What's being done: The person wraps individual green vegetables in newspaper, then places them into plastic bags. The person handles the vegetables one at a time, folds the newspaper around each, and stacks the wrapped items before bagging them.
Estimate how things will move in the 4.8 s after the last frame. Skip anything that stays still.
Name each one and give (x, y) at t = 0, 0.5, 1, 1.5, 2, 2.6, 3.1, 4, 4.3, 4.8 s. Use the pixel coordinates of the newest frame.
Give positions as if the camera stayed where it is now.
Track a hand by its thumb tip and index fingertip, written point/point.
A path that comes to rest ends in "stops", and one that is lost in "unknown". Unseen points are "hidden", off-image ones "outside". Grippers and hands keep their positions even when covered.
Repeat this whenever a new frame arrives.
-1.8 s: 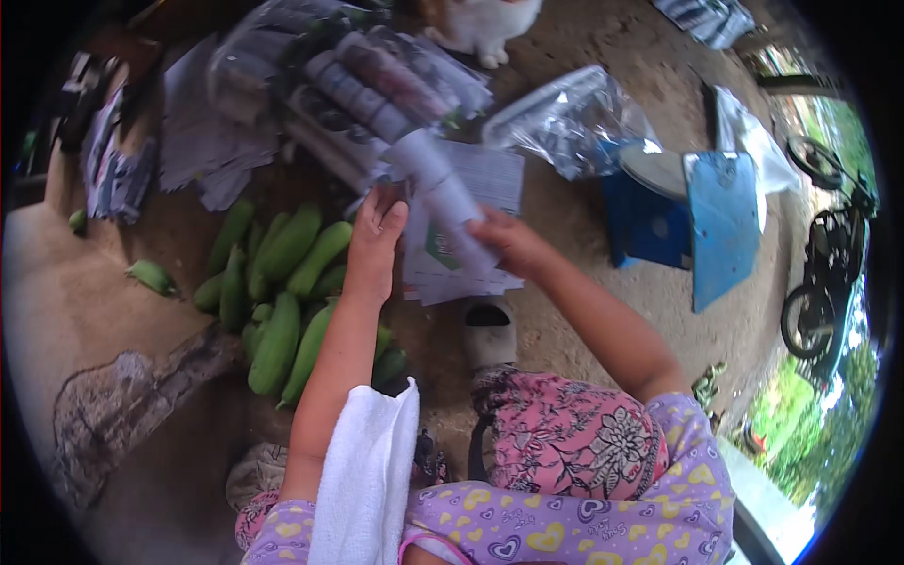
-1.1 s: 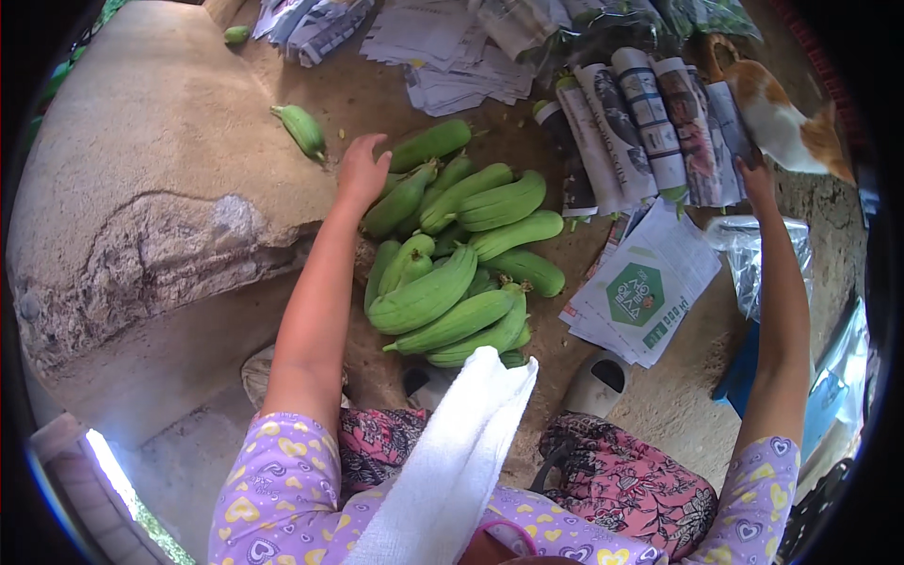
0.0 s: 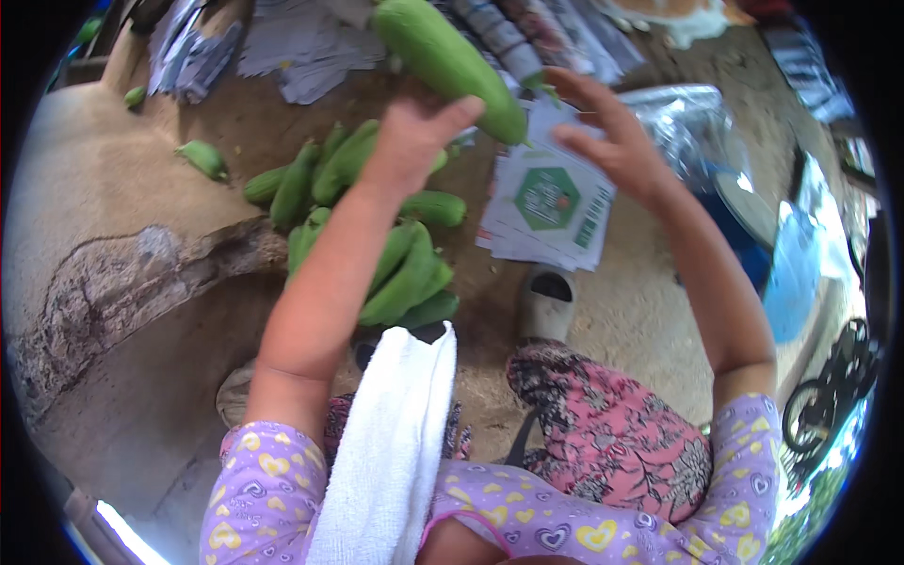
green gourd: (449, 65) (549, 199) (547, 183) (545, 191) (555, 195) (555, 195) (555, 195) (555, 195) (555, 195) (564, 200)
newspaper sheet with green hexagon: (551, 191) (551, 191) (551, 191) (573, 173) (575, 177) (574, 173) (575, 174) (574, 173) (575, 173) (581, 169)
left hand: (477, 99)/(468, 70) (508, 245)/(519, 221) (503, 240)/(519, 220) (510, 241)/(512, 236) (510, 237)/(511, 232) (507, 242)/(510, 233) (509, 239)/(510, 232) (511, 239)/(512, 236) (518, 248)/(520, 235) (540, 217)/(542, 212)
right hand: (548, 135)/(554, 75) (562, 210)/(563, 181) (568, 196)/(567, 172) (568, 215)/(571, 177) (544, 259)/(543, 243) (537, 246)/(540, 240) (538, 246)/(539, 242) (538, 250)/(540, 245) (548, 246)/(545, 242) (569, 247)/(569, 239)

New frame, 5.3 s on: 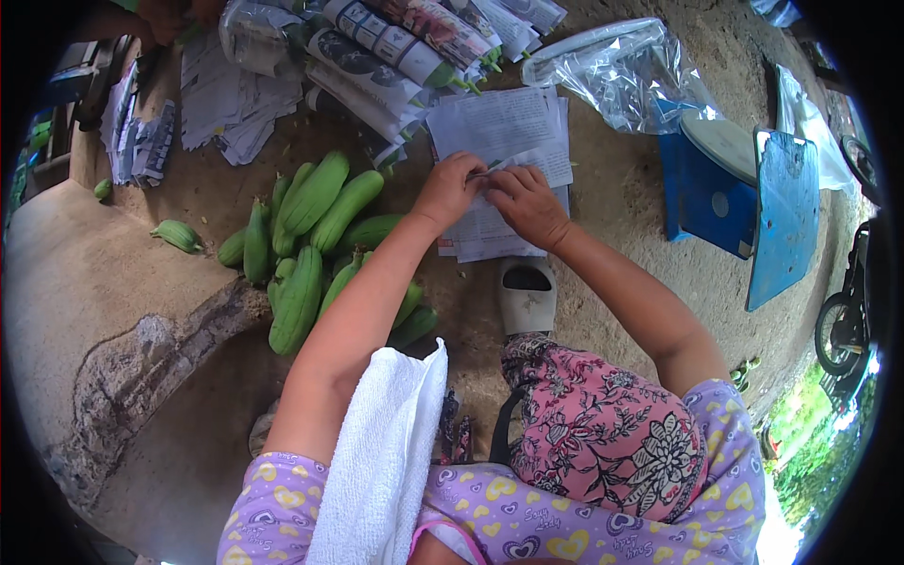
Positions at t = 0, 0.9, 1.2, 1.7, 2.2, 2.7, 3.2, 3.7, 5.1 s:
newspaper sheet with green hexagon: (497, 144) (465, 174) (450, 174) (467, 79) outside outside (520, 5) stops
green gourd: (291, 206) (291, 206) (291, 206) (291, 206) (291, 206) (291, 206) (252, 223) (468, 173) (501, 204)
left hand: (480, 182)/(480, 170) (471, 177)/(476, 173) (469, 180)/(466, 168) (486, 144)/(454, 107) (257, 216)/(248, 199) (307, 240)/(287, 217) (261, 228)/(260, 226) (467, 229)/(453, 186) (476, 250)/(474, 248)
right hand: (503, 202)/(493, 193) (473, 192)/(473, 163) (482, 187)/(492, 138) (504, 142)/(522, 88) (517, 3)/outside (559, 12)/outside (567, 104)/(561, 90) (465, 199)/(453, 171) (525, 215)/(510, 181)

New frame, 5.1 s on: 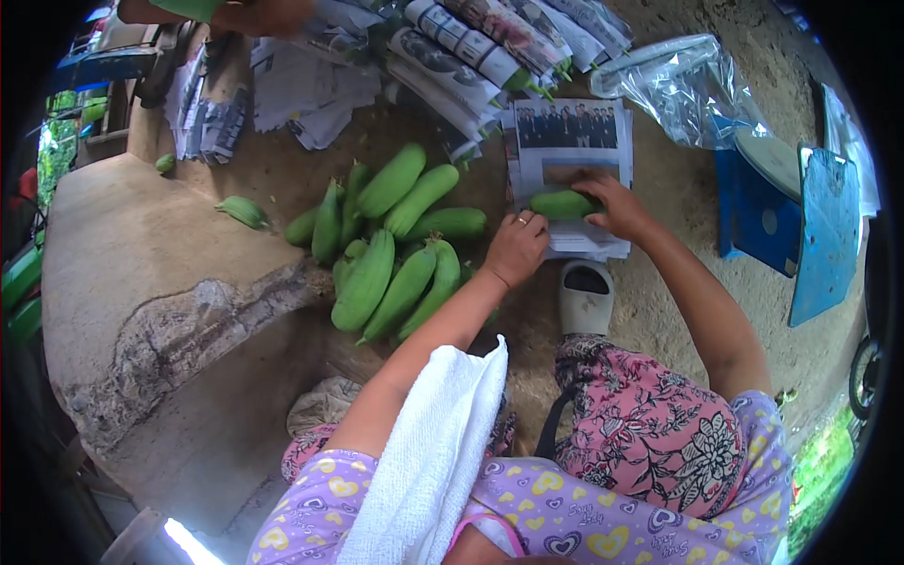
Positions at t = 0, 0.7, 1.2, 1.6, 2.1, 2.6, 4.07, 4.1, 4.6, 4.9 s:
newspaper sheet with group photo: (569, 167) (562, 165) (554, 201) (548, 199) (525, 178) outside (563, 6) stops
green gourd: (353, 198) (353, 198) (353, 198) (353, 198) (353, 198) (353, 198) (353, 198) (353, 198) (356, 193) (308, 186)
slender dark green gourd: (326, 225) (326, 225) (326, 225) (326, 225) (326, 225) (326, 225) (325, 258) (324, 257) (324, 263) (324, 267)
left hand: (540, 249)/(539, 247) (528, 185)/(522, 177) (536, 197)/(545, 199) (533, 179)/(535, 176) (513, 152)/(521, 151) (468, 177)/(460, 149) (336, 275)/(318, 261) (337, 276)/(319, 263) (370, 221)/(353, 201) (331, 200)/(293, 191)
right hand: (588, 219)/(576, 185) (567, 215)/(554, 199) (545, 207)/(541, 185) (566, 181)/(569, 168) (554, 211)/(548, 169) (589, 13)/outside (632, 143)/(634, 112) (630, 144)/(632, 114) (622, 156)/(617, 125) (622, 155)/(619, 125)

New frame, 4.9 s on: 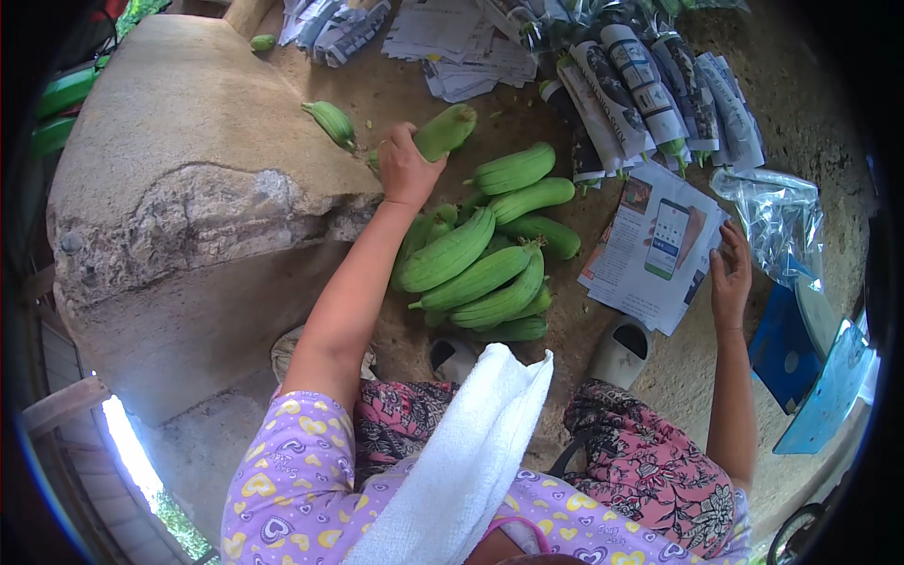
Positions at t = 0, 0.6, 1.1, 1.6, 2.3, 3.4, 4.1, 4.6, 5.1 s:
green gourd: (442, 133) (681, 234) (630, 251) (630, 256) (637, 259) (639, 257) (652, 261) hidden hidden
newspaper sheet with phone picture: (657, 243) (657, 243) (657, 243) (663, 239) (665, 240) (670, 239) (675, 241) (679, 239) (657, 265)
left hand: (441, 156)/(411, 129) (659, 300)/(659, 263) (587, 306)/(606, 282) (597, 295)/(601, 289) (613, 281)/(616, 269) (616, 263)/(614, 259) (622, 258)/(618, 251) (613, 235)/(610, 223) (620, 254)/(626, 257)
right hand: (713, 253)/(723, 227) (665, 272)/(683, 238) (642, 279)/(651, 242) (645, 281)/(652, 246) (656, 287)/(655, 283) (650, 283)/(651, 277) (668, 259)/(671, 255) (637, 269)/(637, 255) (628, 259)/(634, 238)

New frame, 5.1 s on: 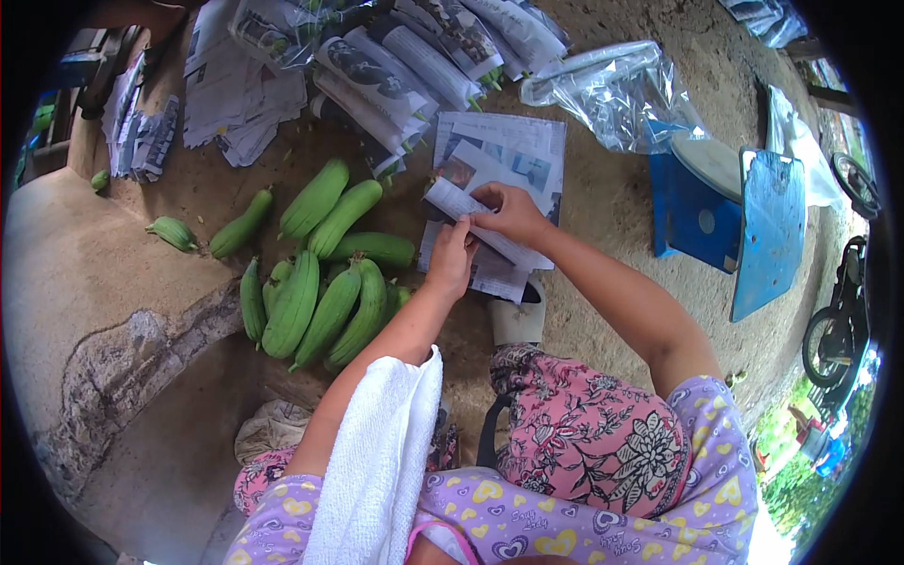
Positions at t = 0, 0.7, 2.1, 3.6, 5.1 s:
newspaper sheet with phone picture: (487, 215) (449, 210) (473, 35) (473, 35) hidden
curved green gourd: (314, 198) (314, 198) (258, 215) (272, 219) (272, 219)
light green gourd: (345, 216) (345, 216) (345, 216) (464, 201) (503, 238)
newspaper sheet with blue picture: (516, 141) (516, 141) (516, 141) (516, 141) (501, 186)
left hand: (462, 218)/(472, 217) (458, 191)/(465, 201) (237, 223)/(258, 216) (463, 252)/(444, 217) (493, 254)/(488, 245)
right hand: (472, 218)/(473, 193) (491, 192)/(493, 187) (546, 158)/(541, 153) (468, 219)/(459, 196) (517, 256)/(519, 248)

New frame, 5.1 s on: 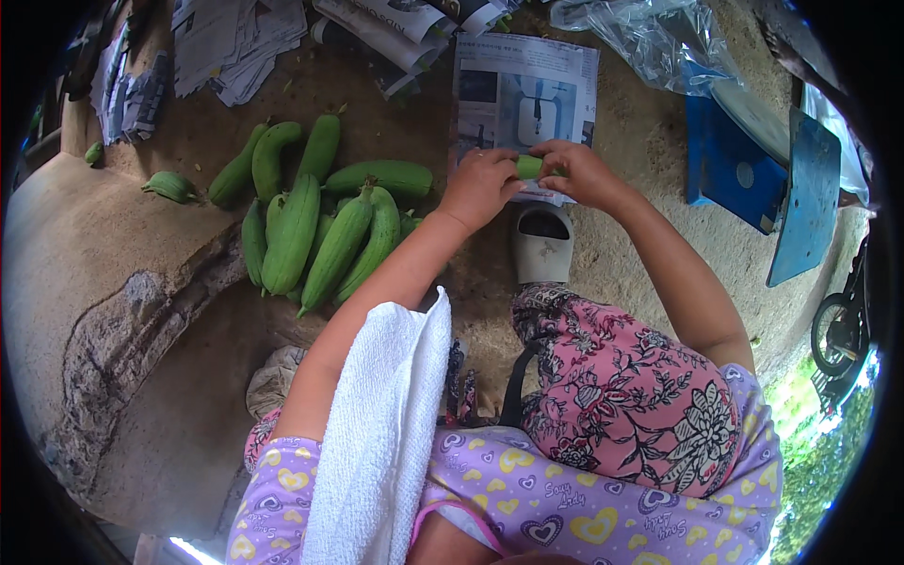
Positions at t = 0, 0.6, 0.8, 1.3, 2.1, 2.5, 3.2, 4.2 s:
newspaper sheet with blue picture: (524, 113) (517, 125) (515, 125) (506, 146) (496, 160) (500, 156) outside outside
green gourd: (319, 148) (319, 148) (319, 148) (319, 148) (319, 148) (319, 148) (319, 148) (298, 106)
left hand: (516, 184)/(511, 175) (499, 132)/(493, 121) (498, 184)/(489, 181) (498, 160)/(499, 157) (501, 155)/(499, 143) (508, 147)/(501, 131) (398, 82)/(393, 58) (282, 95)/(276, 96)
right hand: (542, 187)/(544, 179) (518, 183)/(508, 170) (519, 169)/(508, 153) (510, 154)/(509, 143) (505, 174)/(502, 153) (534, 156)/(539, 148) outside (513, 61)/(507, 32)

